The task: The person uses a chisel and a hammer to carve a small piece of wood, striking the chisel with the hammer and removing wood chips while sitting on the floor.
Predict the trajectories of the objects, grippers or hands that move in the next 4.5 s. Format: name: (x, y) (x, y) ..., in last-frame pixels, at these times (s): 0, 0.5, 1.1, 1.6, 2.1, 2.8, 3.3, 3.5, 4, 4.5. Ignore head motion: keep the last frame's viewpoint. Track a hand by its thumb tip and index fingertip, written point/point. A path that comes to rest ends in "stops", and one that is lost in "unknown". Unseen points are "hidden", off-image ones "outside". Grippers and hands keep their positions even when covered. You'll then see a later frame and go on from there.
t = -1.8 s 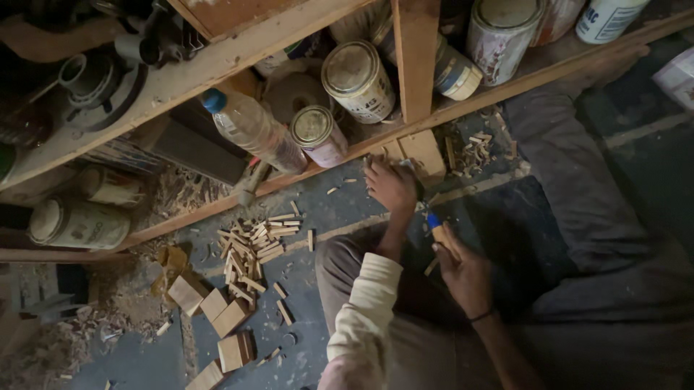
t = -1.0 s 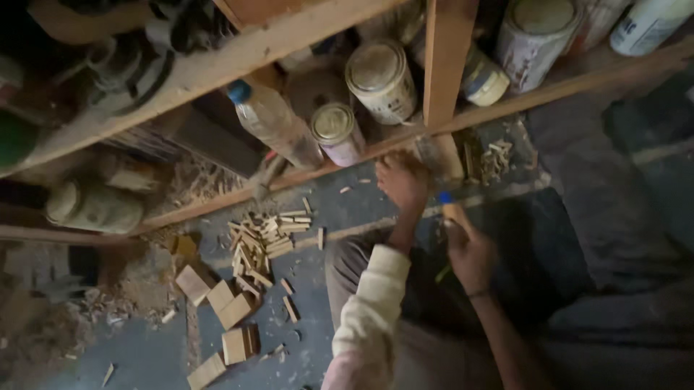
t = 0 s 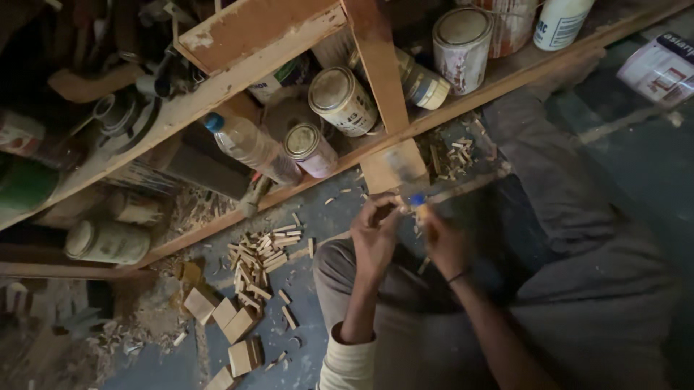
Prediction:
chisel with wooden handle and blue collar: (418, 202) (395, 213) (434, 199) (450, 198) (440, 201) (418, 214) (406, 197) (403, 187) (448, 195) (455, 203)
small wooden peg: (399, 203) (413, 210) (418, 207) (387, 164) (389, 161) hidden hidden hidden hidden hidden
left hand: (401, 208)/(398, 200) (417, 222)/(413, 216) (418, 218)/(414, 212) (389, 173)/(386, 172) (388, 160)/(380, 165) (393, 157)/(368, 160) (379, 167)/(367, 171) (370, 156)/(360, 166) (385, 172)/(388, 159) (386, 168)/(384, 167)
right hand: (424, 226)/(427, 202) (414, 234)/(415, 228) (438, 224)/(449, 210) (449, 222)/(463, 206) (447, 223)/(457, 207) (426, 238)/(432, 218) (412, 216)/(411, 199) (412, 219)/(410, 203) (454, 221)/(463, 201) (461, 227)/(470, 210)

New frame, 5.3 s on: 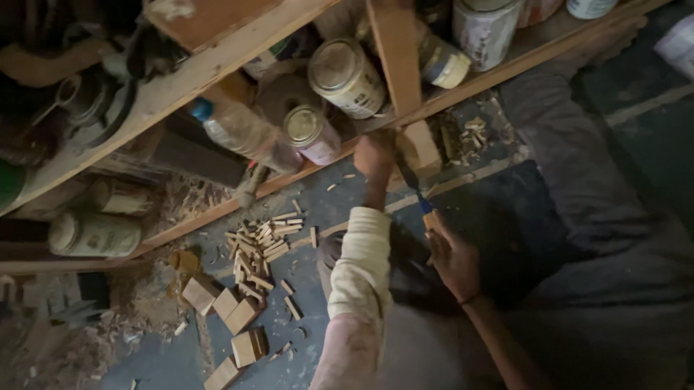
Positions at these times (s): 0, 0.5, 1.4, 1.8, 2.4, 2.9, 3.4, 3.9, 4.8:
chisel with wooden handle and blue collar: (425, 206) (422, 185) (435, 210) (457, 221) (465, 220) (466, 219) (463, 219) (441, 216) (422, 215)
left hand: (393, 129)/(384, 136) (396, 148)/(372, 146) (410, 150)/(396, 140) (398, 146)/(404, 142) (403, 137)/(389, 150) (388, 138)/(385, 143) (389, 133)/(381, 137) (385, 130)/(387, 130) (391, 133)/(387, 137)
right hand: (430, 239)/(436, 215) (425, 218)/(427, 201) (441, 235)/(448, 215) (461, 248)/(468, 228) (471, 248)/(479, 227) (472, 246)/(480, 226) (469, 244)/(478, 225) (450, 242)/(456, 222) (430, 240)/(434, 221)

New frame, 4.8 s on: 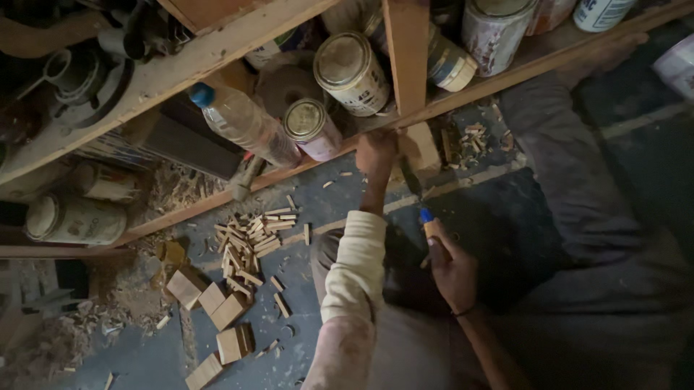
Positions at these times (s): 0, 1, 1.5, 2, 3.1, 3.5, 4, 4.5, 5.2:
chisel with wooden handle and blue collar: (426, 216) (419, 215) (419, 201) (427, 191) (468, 219) (456, 225) (450, 225) (444, 220) (443, 220)
small wooden peg: (398, 132) (397, 136) hidden hidden hidden hidden (397, 152) (403, 141) hidden
left hand: (397, 131)/(391, 136) (395, 148)/(369, 139) (395, 147)/(368, 145) (399, 148)/(370, 146) (402, 146)/(389, 133) (387, 152)/(393, 134) (387, 144)/(393, 132) (405, 144)/(397, 143) (397, 140)/(394, 144)
right hand: (433, 241)/(438, 222) (423, 240)/(428, 220) (426, 226)/(427, 210) (431, 214)/(437, 195) (474, 248)/(480, 228) (463, 252)/(470, 232) (458, 252)/(464, 233) (452, 247)/(458, 229) (451, 246)/(456, 227)

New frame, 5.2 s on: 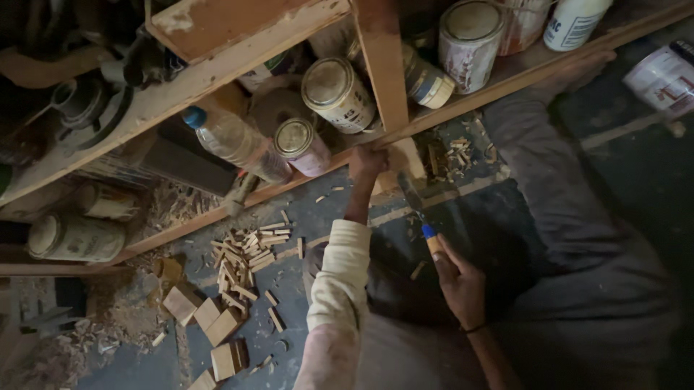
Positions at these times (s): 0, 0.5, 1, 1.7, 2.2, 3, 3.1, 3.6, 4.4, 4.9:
chisel with wooden handle and blue collar: (428, 231) (411, 225) (404, 212) (418, 207) (428, 226) (433, 222) (432, 224) (430, 227) (426, 223) (419, 213)
left hand: (385, 155)/(383, 158) (382, 144)/(372, 153) (386, 158)/(360, 156) (396, 153)/(372, 150) (400, 138)/(379, 139) (380, 154)/(371, 143) (376, 163)/(368, 144) (381, 159)/(376, 157) (383, 158)/(376, 156) (399, 163)/(371, 155)
right hand: (437, 256)/(442, 237) (415, 252)/(417, 231) (410, 238)/(410, 220) (424, 233)/(428, 213) (435, 253)/(438, 237) (438, 249)/(444, 231) (437, 249)/(442, 232) (434, 252)/(441, 233) (431, 248)/(437, 230) (423, 239)/(426, 221)

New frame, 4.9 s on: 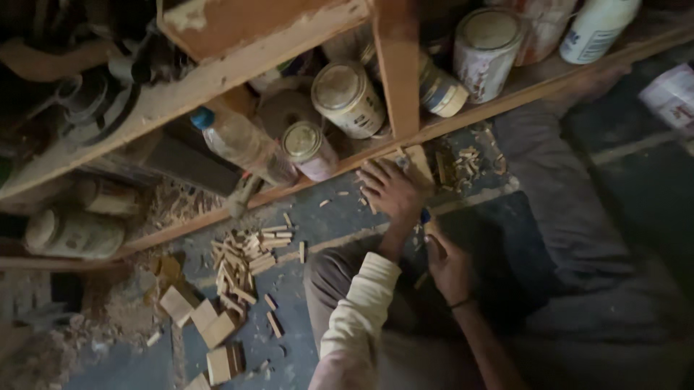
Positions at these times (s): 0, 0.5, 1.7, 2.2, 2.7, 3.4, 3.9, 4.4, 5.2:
chisel with wooden handle and blue collar: (425, 216) (449, 198) (440, 216) (432, 218) (430, 215) (419, 222) (445, 231) (428, 229) (432, 228)
small wooden peg: (400, 154) (407, 155) (429, 199) (463, 259) (527, 297) hidden hidden hidden hidden
left hand: (406, 166)/(379, 158) (406, 166)/(383, 158) (427, 205)/(427, 197) (458, 266)/(456, 256) (519, 303)/(524, 294) (497, 274)/(510, 272) (283, 278)/(278, 266) (256, 288)/(242, 280) (281, 251)/(293, 244)
right hand: (428, 241)/(432, 224) (449, 225)/(453, 214) (446, 243)/(451, 224) (441, 241)/(439, 231) (445, 246)/(438, 225) (420, 245)/(423, 231) (450, 254)/(456, 238) (434, 251)/(440, 233) (439, 252)/(445, 235)

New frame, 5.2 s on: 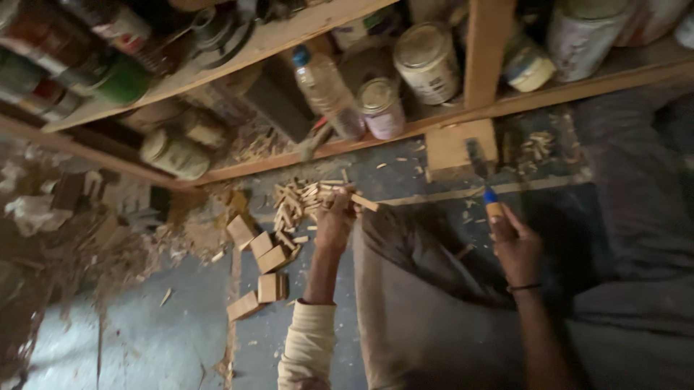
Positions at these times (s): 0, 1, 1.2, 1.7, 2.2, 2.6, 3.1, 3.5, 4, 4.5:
chisel with wooden handle and blue collar: (490, 196) (494, 196) (493, 193) (495, 193) (499, 192) (453, 181) (460, 207) (510, 210) (487, 194) (484, 196)
small rectangular wooden stick: (365, 203) (479, 221) (479, 221) (470, 201) (434, 138) (432, 152) (466, 134) (466, 120) stops
left hand: (342, 190)/(353, 187) (458, 257)/(458, 249) (463, 244)/(464, 243) (466, 210)/(469, 213) (455, 144)/(449, 149) (432, 154)/(430, 165) (461, 137)/(457, 136) (458, 125)/(455, 134) (461, 126)/(449, 133) (462, 132)/(449, 137)
right hand: (494, 219)/(502, 206) (497, 219)/(505, 203) (497, 217)/(505, 202) (500, 214)/(507, 201) (499, 213)/(511, 199) (453, 206)/(458, 185) (469, 232)/(478, 219) (512, 239)/(522, 224) (489, 223)/(500, 204) (482, 227)/(494, 204)

